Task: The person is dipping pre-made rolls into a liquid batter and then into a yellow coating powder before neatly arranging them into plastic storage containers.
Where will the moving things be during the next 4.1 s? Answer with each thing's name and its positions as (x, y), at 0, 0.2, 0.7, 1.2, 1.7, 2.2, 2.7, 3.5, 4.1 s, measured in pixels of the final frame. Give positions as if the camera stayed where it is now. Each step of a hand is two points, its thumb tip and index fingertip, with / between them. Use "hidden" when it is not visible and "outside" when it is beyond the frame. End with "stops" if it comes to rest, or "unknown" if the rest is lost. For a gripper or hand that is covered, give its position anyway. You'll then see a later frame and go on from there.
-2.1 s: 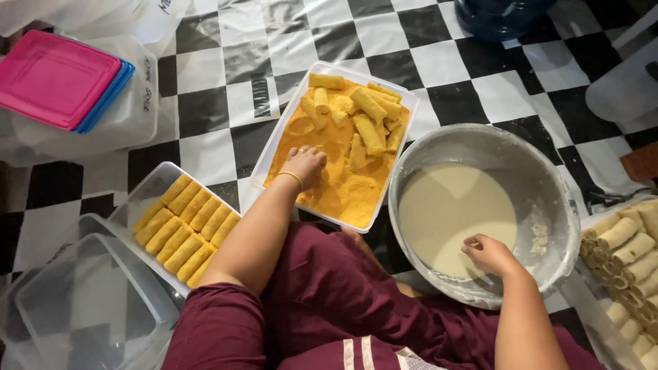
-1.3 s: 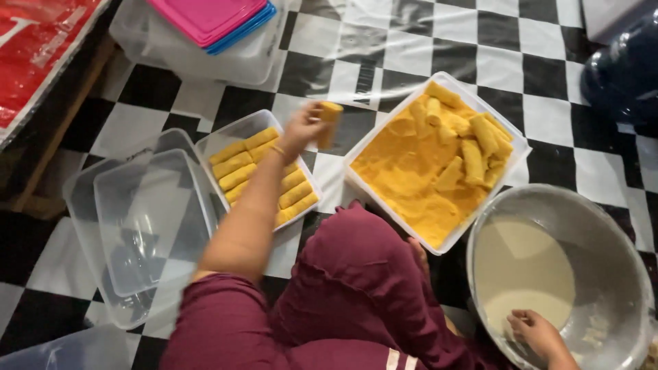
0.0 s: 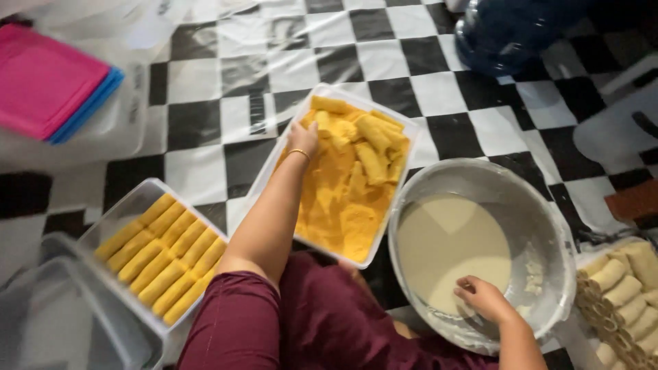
yellow crumb-coated roll: hidden hidden (326, 153) (333, 187) (307, 182) (225, 263) (229, 256) (221, 265) (213, 273)
yellow crumb-coated roll: hidden hidden (326, 163) (326, 163) (326, 163) (326, 163) (326, 163) (290, 179) (213, 251)
left hand: (315, 123)/(298, 127) (332, 118)/(303, 114) (328, 149)/(325, 136) (335, 197)/(332, 172) (301, 178)/(284, 161) (221, 250)/(215, 238) (224, 254)/(230, 246) (292, 189)/(286, 166) (214, 251)/(212, 239)

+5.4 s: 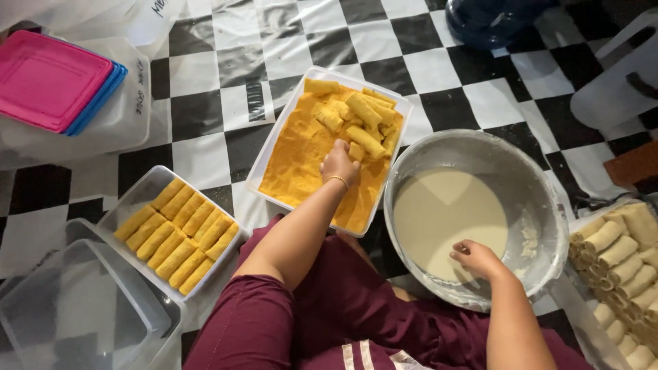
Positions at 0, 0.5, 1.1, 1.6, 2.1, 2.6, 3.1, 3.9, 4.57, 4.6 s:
yellow crumb-coated roll: (356, 152) (300, 143) (204, 216) (196, 221) stops
yellow crumb-coated roll: (367, 142) (367, 142) (367, 142) (367, 142) (335, 182) (196, 193) (192, 205) (184, 212) stops
left hand: (357, 164)/(348, 151) (312, 154)/(309, 139) (204, 224)/(205, 208) (274, 150)/(267, 152) (330, 185)/(333, 173) (204, 201)/(208, 191) (201, 205)/(195, 198) (349, 95)/(348, 97) (323, 93)/(319, 89) (324, 90)/(325, 81)

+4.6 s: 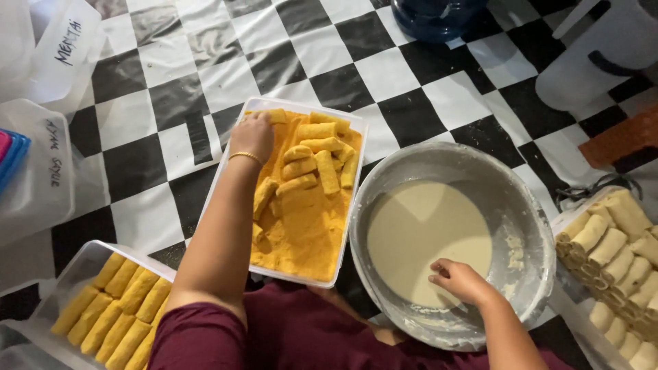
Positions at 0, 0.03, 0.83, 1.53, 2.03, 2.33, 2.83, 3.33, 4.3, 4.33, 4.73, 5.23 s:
yellow crumb-coated roll: (271, 117) (273, 115) (200, 167) (131, 265) (127, 277) stops
yellow crumb-coated roll: (264, 196) (264, 196) (264, 196) (264, 196) (264, 196) (263, 192) (206, 205) (102, 266) (110, 274) stops
yellow crumb-coated roll: hidden hidden (252, 218) (252, 218) (252, 218) (252, 218) (252, 218) (252, 218) (259, 212) (262, 213) (268, 206) (144, 239)
left hand: (271, 128)/(267, 123) (271, 124)/(272, 113) (200, 158)/(191, 144) (142, 261)/(134, 255) (259, 185)/(256, 176) (276, 202)/(263, 193) (210, 199)/(215, 186) (106, 273)/(102, 257) (268, 199)/(240, 196) (271, 203)/(244, 197) (277, 221)/(271, 195) (156, 246)/(150, 219)
right hand: (434, 279)/(436, 270) (434, 279)/(436, 270) (431, 276)/(433, 265) (440, 279)/(444, 269) (438, 273)/(439, 264) (432, 280)/(434, 270) (440, 273)/(443, 264) (443, 278)/(450, 271) (432, 273)/(435, 264) (430, 273)/(434, 265) (431, 271)/(435, 263) (443, 273)/(447, 267)

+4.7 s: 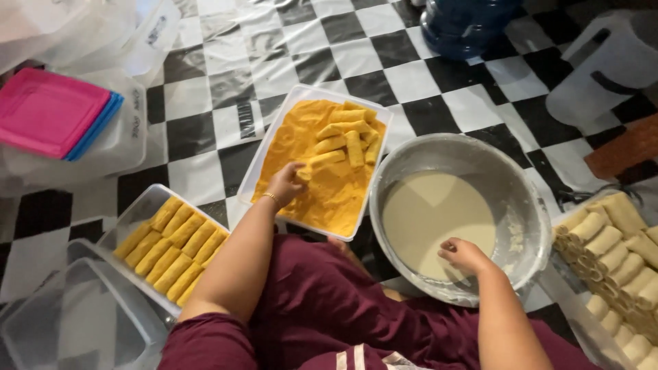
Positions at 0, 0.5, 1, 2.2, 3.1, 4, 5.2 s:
yellow crumb-coated roll: (303, 174) (203, 172) (149, 195) (156, 203) stops
yellow crumb-coated roll: (327, 158) (327, 158) (327, 158) (324, 155) (337, 159) (175, 194) (325, 179)
left hand: (308, 190)/(306, 167) (215, 181)/(211, 162) (156, 202)/(149, 193) (327, 165)/(318, 155) (329, 167)/(325, 162) (179, 208)/(173, 199) (327, 194)/(317, 181)
right hand: (439, 254)/(444, 249) (450, 259)/(454, 256) (446, 261)/(451, 257) (439, 254)/(442, 249) (443, 260)/(447, 252) (449, 260)/(456, 256) (446, 254)/(450, 250)

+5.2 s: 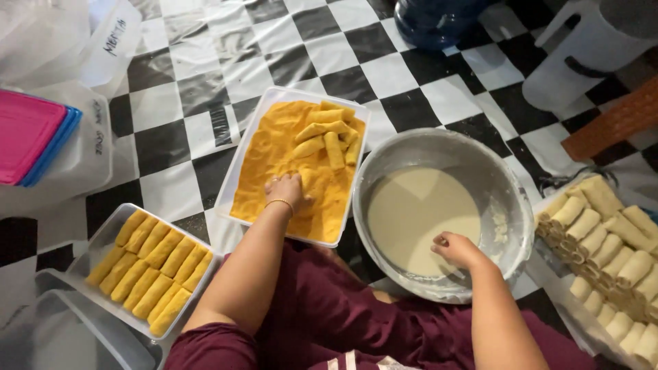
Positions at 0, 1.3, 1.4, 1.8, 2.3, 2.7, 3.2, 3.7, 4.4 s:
yellow crumb-coated roll: (305, 182) (167, 259) (168, 280) hidden hidden hidden hidden (169, 295) (169, 295)
yellow crumb-coated roll: (334, 150) (334, 150) (334, 150) (334, 150) (333, 135) (322, 140) (215, 169) (149, 273) (154, 286)
left hand: (309, 197)/(298, 184) (174, 259)/(169, 250) (174, 278)/(171, 268) (197, 254)/(184, 241) (349, 142)/(321, 140) (332, 149)/(325, 129) (221, 173)/(210, 152) (154, 280)/(148, 266) (304, 159)/(296, 142)

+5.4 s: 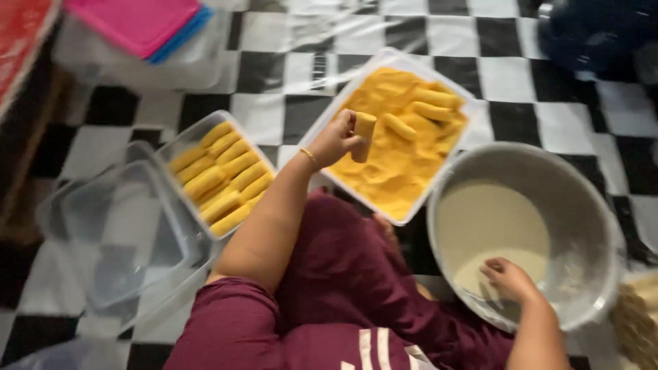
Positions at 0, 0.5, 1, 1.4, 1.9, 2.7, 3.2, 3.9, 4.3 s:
yellow crumb-coated roll: (362, 137) (205, 171) (212, 179) (209, 182) (204, 182) (197, 191) stops
yellow crumb-coated roll: (399, 127) (399, 127) (399, 127) (399, 127) (399, 127) (410, 153) (413, 155) (423, 130) (210, 134)
left hand: (363, 141)/(361, 123) (199, 181)/(203, 163) (217, 198)/(212, 174) (208, 190)/(214, 186) (197, 185)/(202, 178) (401, 156)/(393, 140) (401, 151)/(392, 147) (398, 146)/(405, 119) (210, 150)/(217, 131)

